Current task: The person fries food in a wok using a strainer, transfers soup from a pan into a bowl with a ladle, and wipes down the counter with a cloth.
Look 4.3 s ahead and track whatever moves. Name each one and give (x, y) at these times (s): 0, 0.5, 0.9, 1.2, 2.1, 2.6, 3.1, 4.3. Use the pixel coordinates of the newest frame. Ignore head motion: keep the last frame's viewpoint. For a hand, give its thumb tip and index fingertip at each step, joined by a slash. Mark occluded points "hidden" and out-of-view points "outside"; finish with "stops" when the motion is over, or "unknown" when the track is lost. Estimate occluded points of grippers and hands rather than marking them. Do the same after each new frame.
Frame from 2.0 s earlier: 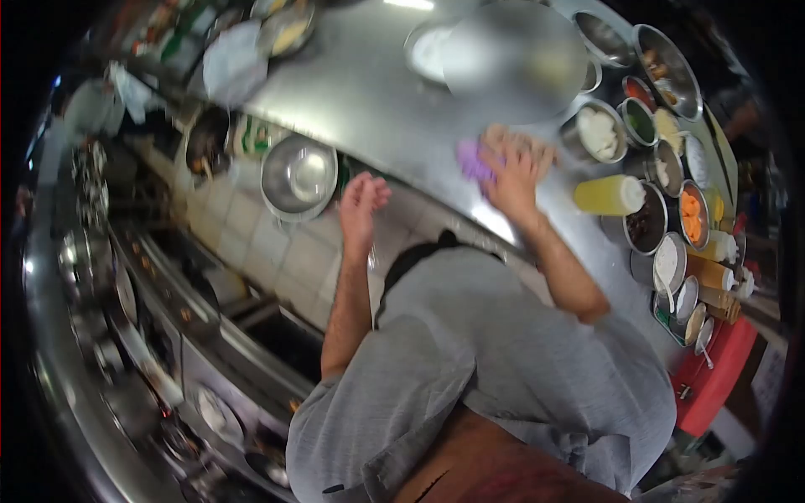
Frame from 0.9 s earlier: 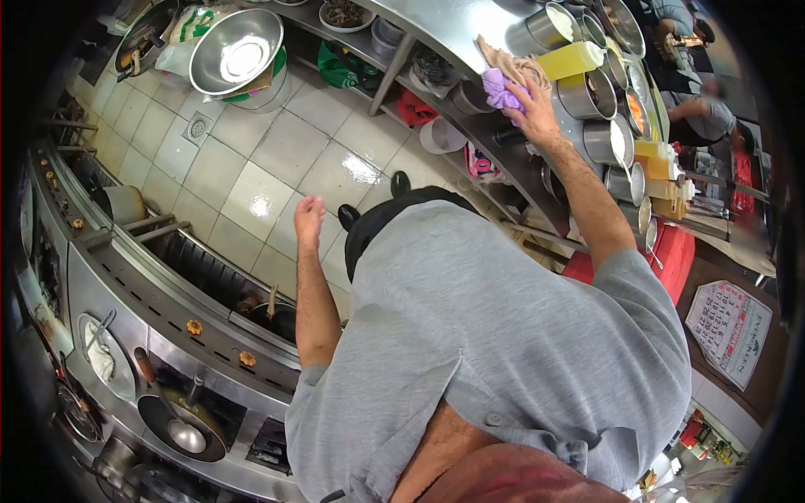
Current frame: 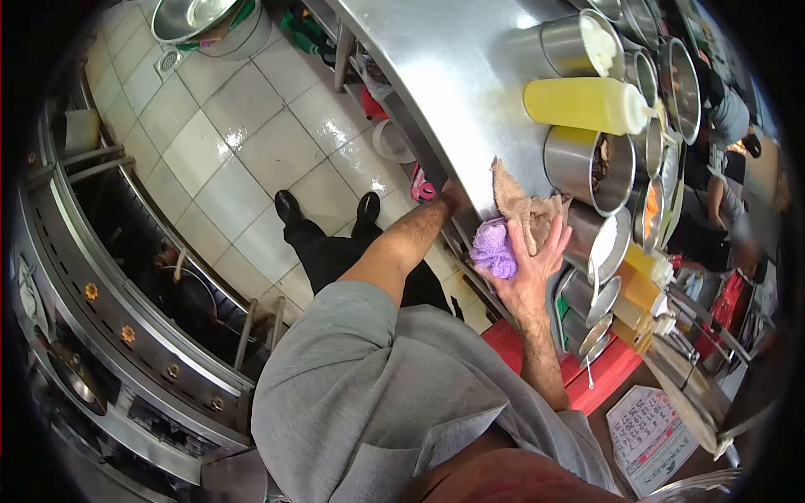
purple and beige cloths: (513, 229) (475, 295) (462, 190) (413, 153) (437, 216) (487, 212) hidden hidden
black drinking flask: hidden (450, 189) (311, 222) (297, 232) (333, 244) (359, 390) outside hidden
left hand: (486, 191)/(488, 164) (443, 204)/(443, 168) (326, 226)/(298, 194) (315, 237)/(281, 207) (356, 260)/(327, 219) (436, 430)/(387, 467) unknown
right hand: (501, 267)/(509, 229) (464, 305)/(471, 279) (452, 183)/(473, 183) (396, 161)/(405, 141) (435, 217)/(442, 213) (489, 262)/(504, 215) (473, 201)/(496, 174) (478, 198)/(502, 174)

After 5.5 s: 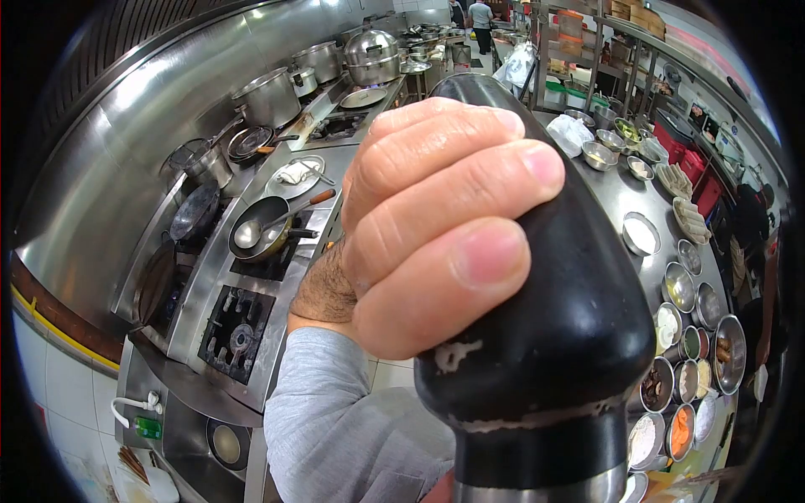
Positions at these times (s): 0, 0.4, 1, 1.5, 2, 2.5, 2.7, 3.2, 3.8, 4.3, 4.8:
purple and beige cloths: hidden hidden hidden (598, 391) (587, 421) (572, 365) (596, 307) (583, 213) (614, 182) (632, 187) (581, 175)
black drinking flask: (535, 296) (539, 296) (549, 307) (604, 324) (643, 379) (636, 385) stops
left hand: (567, 324)/(524, 229) (566, 331)/(527, 218) (572, 269)/(544, 209) (609, 347)/(612, 299) (638, 399)/(650, 357) (622, 373)/(642, 319) (565, 278)/(568, 235) (462, 213)/(452, 200) (474, 213)/(463, 209) (535, 152)/(530, 143) (574, 134)/(570, 125)
right hand: (591, 369)/(604, 355) (591, 369)/(604, 354) (586, 368)/(604, 347) (582, 410)/(594, 392) (577, 439)/(584, 422) (571, 369)/(581, 350) (591, 320)/(603, 301) (565, 217)/(577, 206) (609, 182)/(616, 178) (627, 190)/(634, 186) (567, 179)/(576, 174)

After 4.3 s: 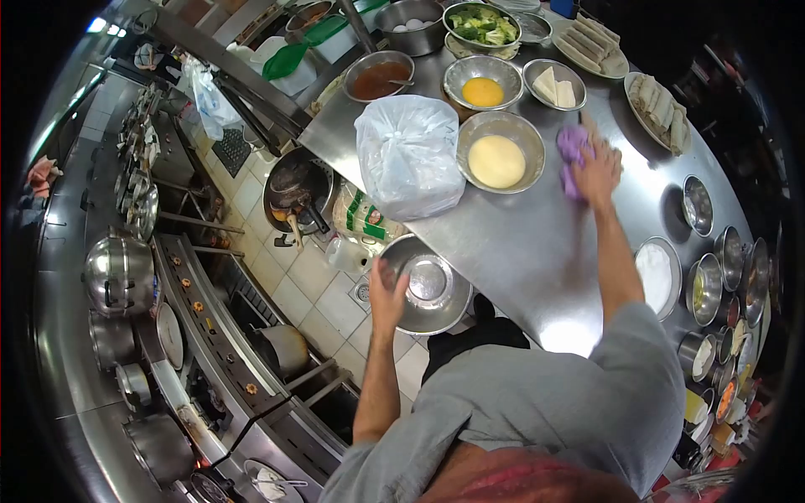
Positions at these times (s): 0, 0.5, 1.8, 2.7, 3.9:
purple and beige cloths: (582, 153) (532, 259) (353, 177) (557, 277) (616, 310)
knotted white plastic bag: (410, 156) (407, 154) (316, 314) (405, 137) (405, 133)
left hand: (405, 276)/(377, 258) (431, 165)/(397, 140) (275, 298)/(266, 309) (383, 117)/(370, 116) (533, 279)/(525, 251)
right hand: (579, 167)/(583, 147) (505, 295)/(512, 270) (354, 188)/(345, 168) (580, 306)/(599, 287) (623, 308)/(630, 297)

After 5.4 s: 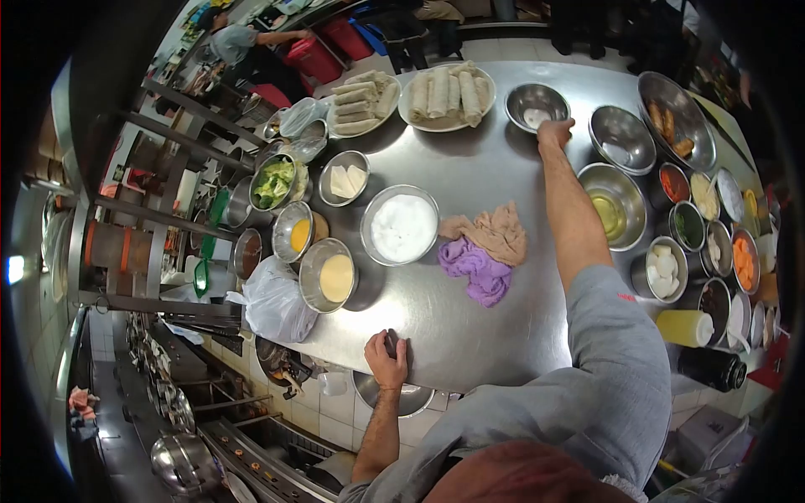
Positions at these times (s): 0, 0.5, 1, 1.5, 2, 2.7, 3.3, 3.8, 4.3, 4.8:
purple and beige cloths: (484, 251) (484, 251) (539, 227) (525, 102) (549, 121) (504, 329) (663, 378) (736, 365) (761, 353) (767, 276)
small shiny steel bowl: (537, 108) (459, 176) stops
left hand: (401, 342)/(384, 332) (402, 343)/(383, 333) (401, 345)/(384, 334) (402, 342)/(386, 331) (401, 342)/(384, 332) (394, 361)/(376, 352) (533, 429)/(526, 415) (574, 413)/(570, 402) (603, 390)/(596, 383) (648, 417)/(637, 412)
right hand: (549, 125)/(570, 123) (485, 185)/(500, 163) (524, 234)/(521, 209) (513, 93)/(514, 87) (532, 109)/(541, 99) (490, 383)/(493, 365) (662, 417)/(667, 410) (743, 378)/(747, 365) (769, 353)/(772, 342) (776, 290)/(776, 278)

